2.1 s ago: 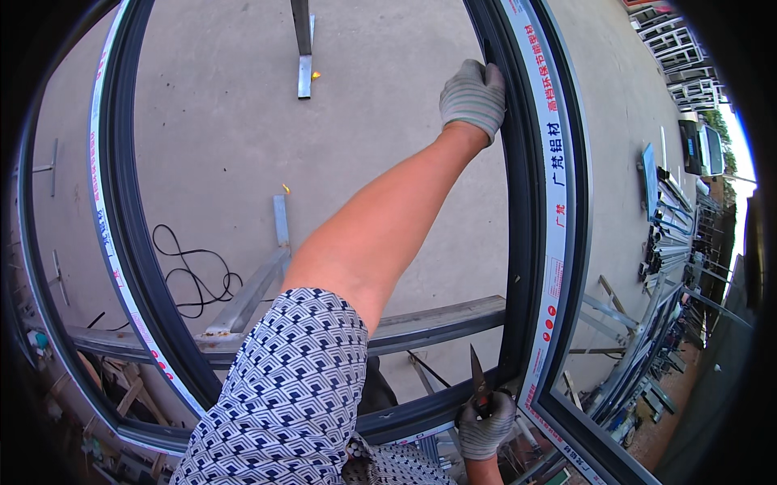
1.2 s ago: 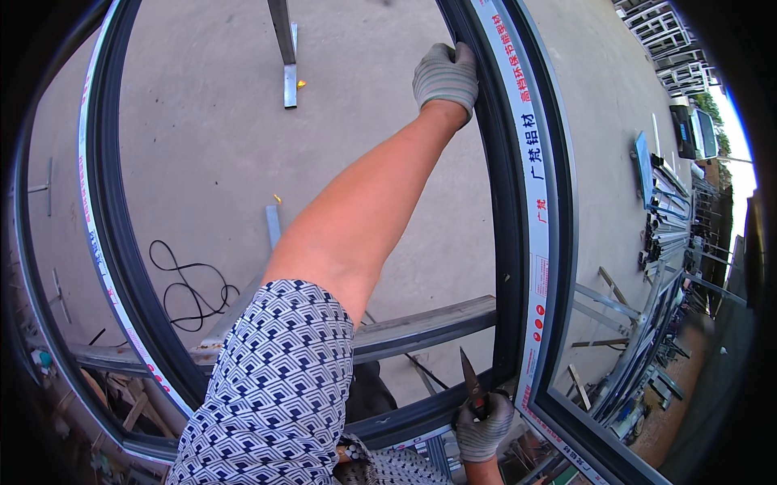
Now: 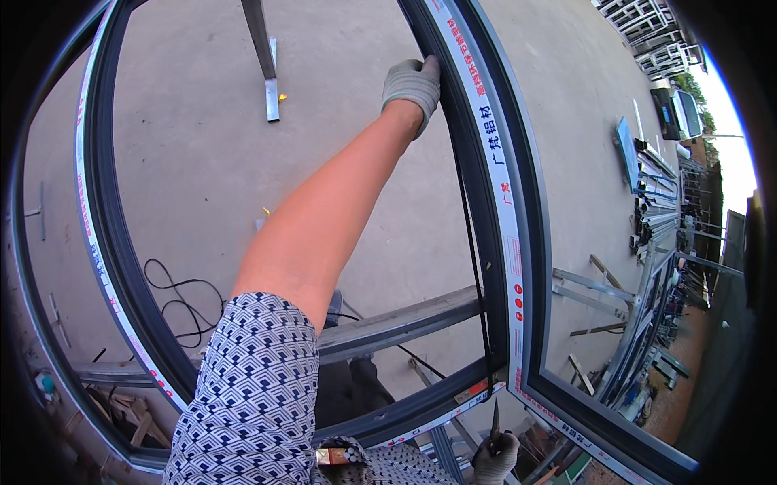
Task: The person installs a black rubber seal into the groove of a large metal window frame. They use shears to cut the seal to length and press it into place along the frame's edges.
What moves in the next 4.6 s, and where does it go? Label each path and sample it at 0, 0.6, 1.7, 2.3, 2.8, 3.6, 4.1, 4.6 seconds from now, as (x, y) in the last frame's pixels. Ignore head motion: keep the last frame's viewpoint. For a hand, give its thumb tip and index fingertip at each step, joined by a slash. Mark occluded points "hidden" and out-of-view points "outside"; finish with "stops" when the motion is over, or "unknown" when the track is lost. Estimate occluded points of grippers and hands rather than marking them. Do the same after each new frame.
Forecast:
black-handled metal shears: (495, 434) (572, 344) (553, 311) stops
black rubber seal strip: (463, 194) (466, 248) (460, 200) (462, 217) (465, 223) (460, 202) (456, 191) (464, 220)
left hand: (430, 56)/(428, 74) (427, 44)/(428, 65) (430, 69)/(430, 90) (436, 82)/(436, 100) (441, 96)/(439, 113) (426, 67)/(426, 84) (416, 42)/(419, 58) (443, 100)/(437, 113)
right hand: (489, 441)/(502, 437) (556, 346)/(559, 350) (536, 324)/(544, 326) stops

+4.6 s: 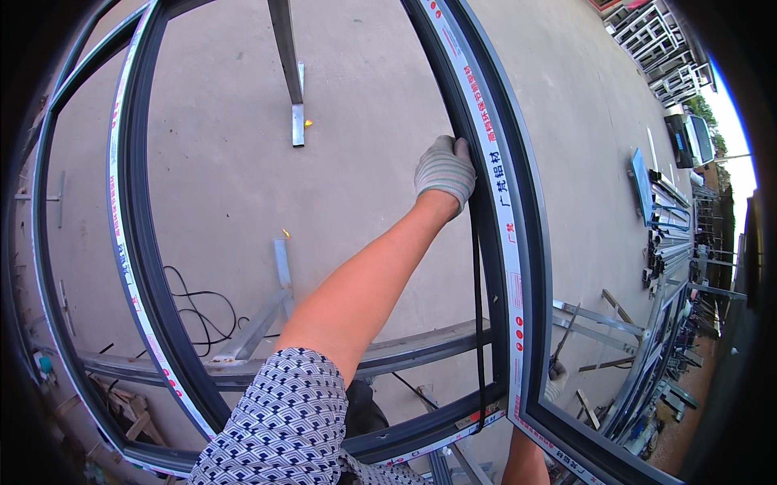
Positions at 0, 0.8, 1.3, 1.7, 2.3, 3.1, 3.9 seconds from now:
black rubber seal strip: (476, 255) (477, 267) (476, 270) (475, 265) (478, 269) (472, 268) (470, 262)
left hand: (460, 139)/(454, 151) (462, 157)/(458, 168) (462, 153)/(459, 168) (461, 155)/(458, 171) (466, 160)/(459, 173) (459, 154)/(457, 169) (458, 148)/(455, 168)

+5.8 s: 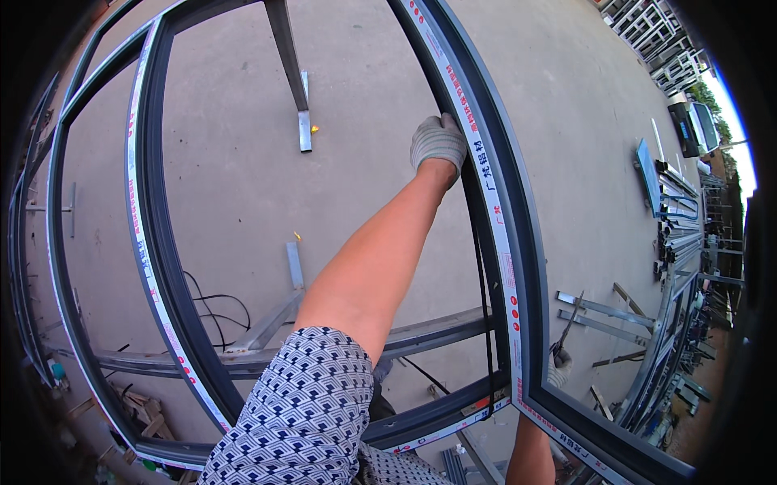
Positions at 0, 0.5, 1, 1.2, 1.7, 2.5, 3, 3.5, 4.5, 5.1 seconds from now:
black rubber seal strip: (476, 242) (471, 233) (479, 257) (478, 253) (476, 278) (491, 341) (488, 338) (485, 327) (487, 331) (491, 337)
left hand: (446, 117)/(445, 133) (431, 90)/(434, 105) (447, 126)/(446, 141) (446, 125)/(444, 138) (448, 133)/(444, 147) (470, 151)/(464, 163) (470, 159)/(469, 173) (471, 176)/(467, 190) (474, 213)/(469, 221) (480, 242)/(474, 246)

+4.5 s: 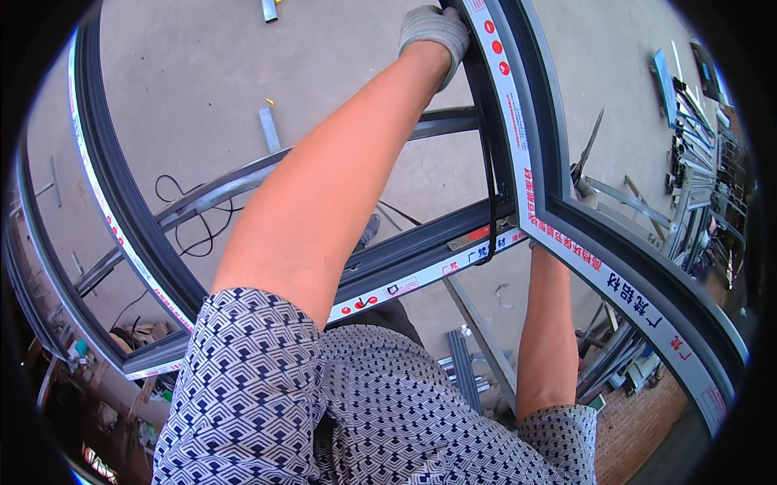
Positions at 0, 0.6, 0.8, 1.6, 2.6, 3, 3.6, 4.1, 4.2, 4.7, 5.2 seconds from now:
black-handled metal shears: (583, 160) (582, 161) (582, 161) (581, 163) (583, 160) (581, 155) (552, 210) (522, 257) (518, 260) (519, 264) (519, 257)
black rubber seal strip: (486, 152) (491, 158) (491, 159) (492, 146) (493, 174) (497, 171) (494, 206) (498, 212) (499, 217) (505, 225) (502, 227)
left hand: (448, 1)/(446, 19) (461, 32)/(456, 45) (466, 39)/(460, 52) (474, 55)/(464, 63) (483, 97)/(463, 95) (479, 84)/(467, 79) (487, 168)/(499, 157) (491, 175)/(500, 166) (496, 181)/(509, 172) (498, 180)/(508, 175) (493, 184)/(506, 187)
right hand: (569, 168)/(571, 176) (570, 167)/(572, 175) (570, 169)/(574, 176) (567, 170)/(573, 178) (565, 172)/(573, 182) (570, 164)/(569, 167) (593, 178)/(589, 166) (510, 253)/(514, 251) (501, 255)/(506, 252) (505, 254)/(506, 254) (500, 245)/(509, 250)

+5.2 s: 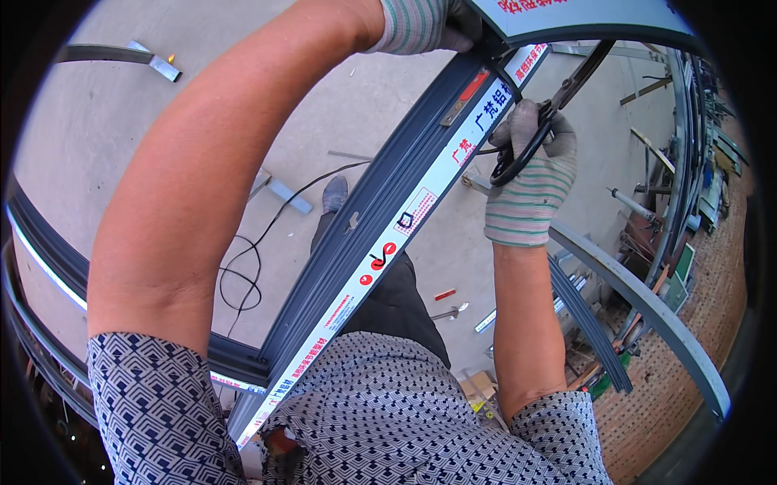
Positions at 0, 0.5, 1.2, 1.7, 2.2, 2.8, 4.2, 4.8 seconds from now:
black-handled metal shears: (552, 109) (547, 114) (411, 185) (363, 143) (362, 135) (364, 133) (363, 118) (355, 145)
black rubber seal strip: (507, 82) (504, 86) (437, 47) (441, 56) (446, 66) (452, 69) (453, 69) (452, 78)
left hand: (460, 39)/(479, 36) (448, 55)/(451, 45) (375, 25)/(372, 27) (366, 30)/(364, 33) (376, 39)/(366, 41) (389, 45)/(372, 45) (383, 30)/(394, 37) (366, 24)/(393, 24)
right hand: (519, 103)/(535, 109) (516, 109)/(530, 115) (392, 212)/(401, 207) (345, 144)/(343, 169) (348, 134)/(342, 148) (335, 134)/(345, 151) (328, 125)/(346, 155) (329, 171)/(342, 191)

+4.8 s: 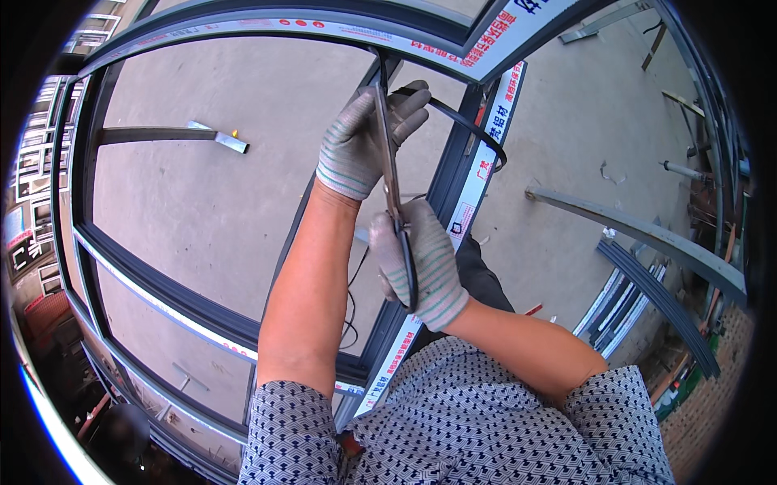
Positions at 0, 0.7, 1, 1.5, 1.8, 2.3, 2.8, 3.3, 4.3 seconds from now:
black-handled metal shears: (392, 194) (514, 154) (503, 142) (498, 187) (486, 180) (441, 166) (397, 161) (426, 113) (400, 99)
black rubber seal strip: (455, 115) (451, 121) (442, 119) (462, 145) (440, 141) (371, 110) (338, 110) (396, 191) (396, 190)
left hand: (369, 92)/(392, 83) (376, 92)/(399, 80) (363, 89)/(388, 79) (323, 96)/(368, 64) (326, 85)/(356, 60) (338, 76)/(374, 65) (324, 83)/(365, 69) (333, 83)/(378, 88) (324, 73)/(377, 92)
right hand: (373, 221)/(392, 233) (490, 171)/(515, 160) (479, 164)/(501, 151) (487, 220)/(500, 201) (478, 218)/(491, 199) (441, 199)/(459, 173) (410, 191)/(432, 163) (425, 151)/(453, 134) (397, 122)/(436, 133)

